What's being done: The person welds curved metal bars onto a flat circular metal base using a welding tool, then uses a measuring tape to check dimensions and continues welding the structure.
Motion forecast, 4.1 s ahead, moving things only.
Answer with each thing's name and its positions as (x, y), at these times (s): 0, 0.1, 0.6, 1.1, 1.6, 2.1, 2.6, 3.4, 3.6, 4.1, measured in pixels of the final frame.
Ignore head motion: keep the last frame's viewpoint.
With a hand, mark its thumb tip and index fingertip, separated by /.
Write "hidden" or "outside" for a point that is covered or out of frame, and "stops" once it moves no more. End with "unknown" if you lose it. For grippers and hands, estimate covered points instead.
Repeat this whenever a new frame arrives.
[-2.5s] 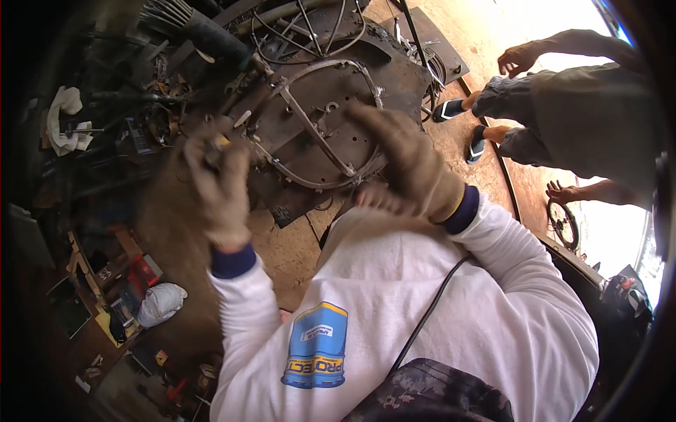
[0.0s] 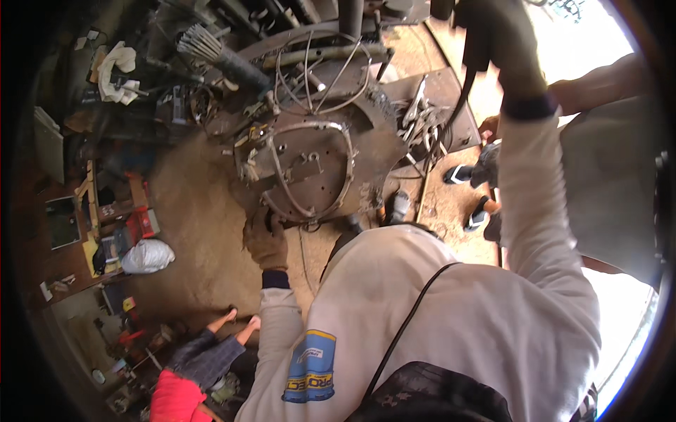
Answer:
welding electrode holder: (475, 26) (453, 49) (466, 151) (430, 214) (409, 212) (407, 210) (405, 209) (405, 209) (412, 209) (400, 207)
left hand: (271, 219)/(263, 212) (272, 221)/(264, 214) (272, 217)/(265, 209) (258, 200)/(236, 189) (256, 201)/(241, 190) (256, 201)/(240, 190) (257, 200)/(240, 191) (261, 199)/(245, 188) (260, 199)/(244, 186) (254, 200)/(239, 188)
right hand: outside (453, 58)/(451, 30) (460, 164)/(468, 130) (414, 237)/(423, 217) (398, 235)/(410, 217) (395, 233)/(405, 215) (395, 231)/(402, 215) (394, 233)/(398, 227) (398, 228)/(407, 213) (389, 232)/(398, 211)

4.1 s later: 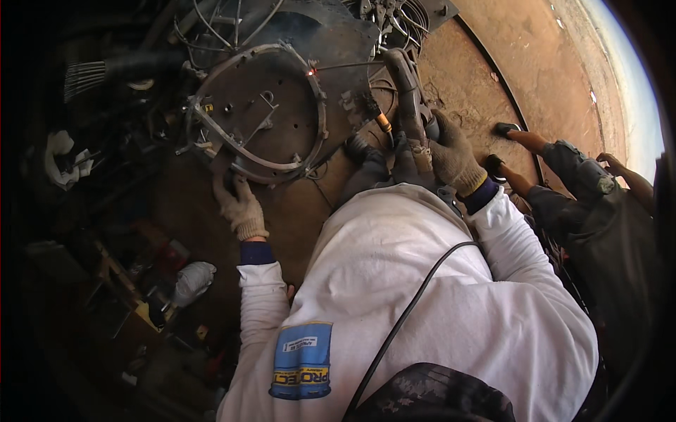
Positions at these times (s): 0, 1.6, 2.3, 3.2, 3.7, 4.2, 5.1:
welding electrode holder: (410, 103) (414, 101) (444, 88) hidden hidden hidden hidden
left hand: (237, 175)/(217, 171) (237, 176)/(218, 173) (240, 170)/(220, 166) (247, 166)/(227, 160) (246, 175)/(228, 171) stops
right hand: (410, 139)/(410, 110) (414, 138)/(414, 113) (431, 120)/(434, 97) unknown

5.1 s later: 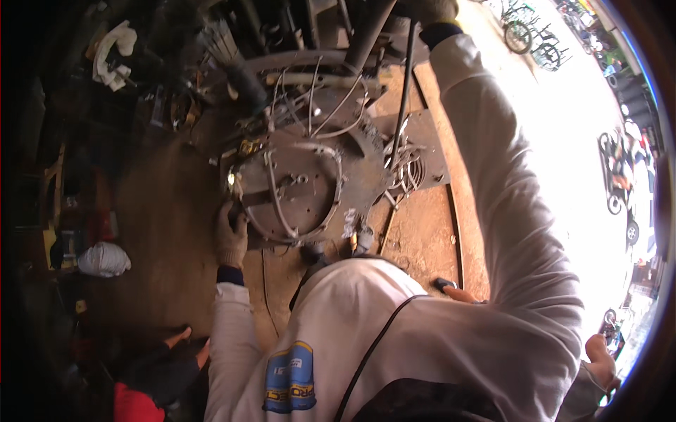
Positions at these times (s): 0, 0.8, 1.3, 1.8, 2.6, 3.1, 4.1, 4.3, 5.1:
metal-handled hammer: hidden hidden hidden hidden (241, 124) (210, 130) (369, 247) (371, 238) (365, 228)
left hand: (240, 216)/(228, 204) (237, 216)/(223, 205) (204, 199)/(199, 192) (232, 139)/(240, 123) (232, 129)/(238, 118) (212, 145)/(217, 126) (226, 201)/(224, 190) (232, 215)/(218, 195) (236, 221)/(222, 208)
right hand: outside (426, 28)/(437, 23) (414, 186)/(419, 172) (390, 214)/(398, 201) (379, 234)/(388, 222) (359, 225)/(369, 205) (355, 259)/(360, 254) (358, 255)/(364, 250) (358, 245)/(365, 240)

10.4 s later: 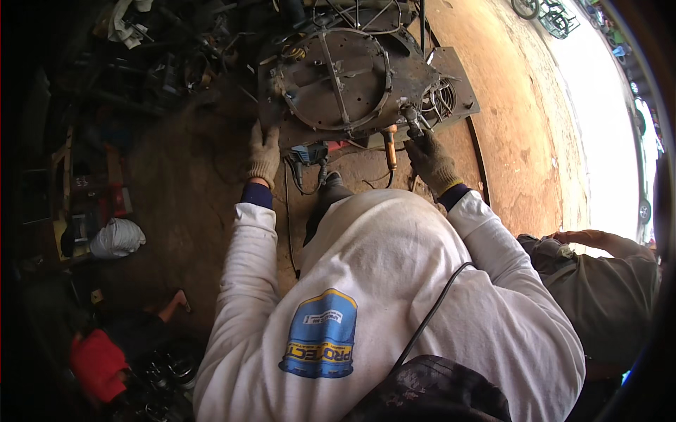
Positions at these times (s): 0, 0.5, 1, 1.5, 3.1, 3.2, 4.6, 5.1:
metal-handled hammer: (415, 129) (415, 128) (413, 129) (411, 135) (254, 16) (260, 28) (327, 26) (299, 29)
curved wire guard frame: (357, 14) (357, 14) (357, 14) (357, 14) (345, 4) (358, 18) (343, 91) (331, 78)
left hand: (274, 124)/(265, 116) (274, 124)/(265, 117) (261, 112)/(246, 107) (322, 30)/(319, 30) (259, 34)/(264, 29) (258, 41)/(258, 37) (316, 30)/(323, 19) (269, 64)/(263, 55)
right hand: (407, 142)/(409, 141) (406, 144)/(408, 139) (406, 144)/(408, 142) (402, 147)/(406, 145) outside (342, 1)/outside (357, 116)/(356, 103) (335, 112)/(341, 101)

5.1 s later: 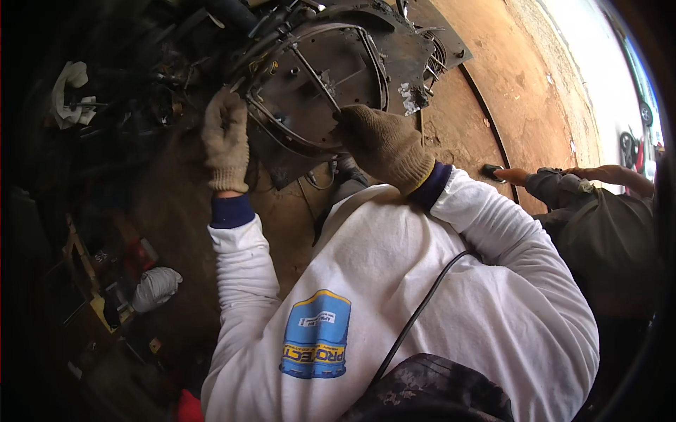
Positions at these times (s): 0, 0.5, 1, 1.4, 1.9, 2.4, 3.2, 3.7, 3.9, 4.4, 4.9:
left hand: (241, 100)/(228, 88) (275, 132)/(251, 119) (283, 128)/(259, 108) (288, 128)/(263, 109) (282, 125)/(265, 111) (300, 111)/(287, 108) (300, 112)/(289, 109) (269, 126)/(258, 124) (254, 122)/(246, 121) (270, 92)/(246, 74) (269, 91)/(245, 75)
right hand: (339, 135)/(340, 118) (337, 128)/(336, 112) (339, 118)/(332, 104) (347, 119)/(339, 105) (356, 110)/(354, 95) (369, 95)/(365, 98) (364, 106)/(363, 101) (381, 65)/(382, 66) (382, 54)/(390, 48) (366, 50)/(368, 44) (364, 61)/(356, 62)

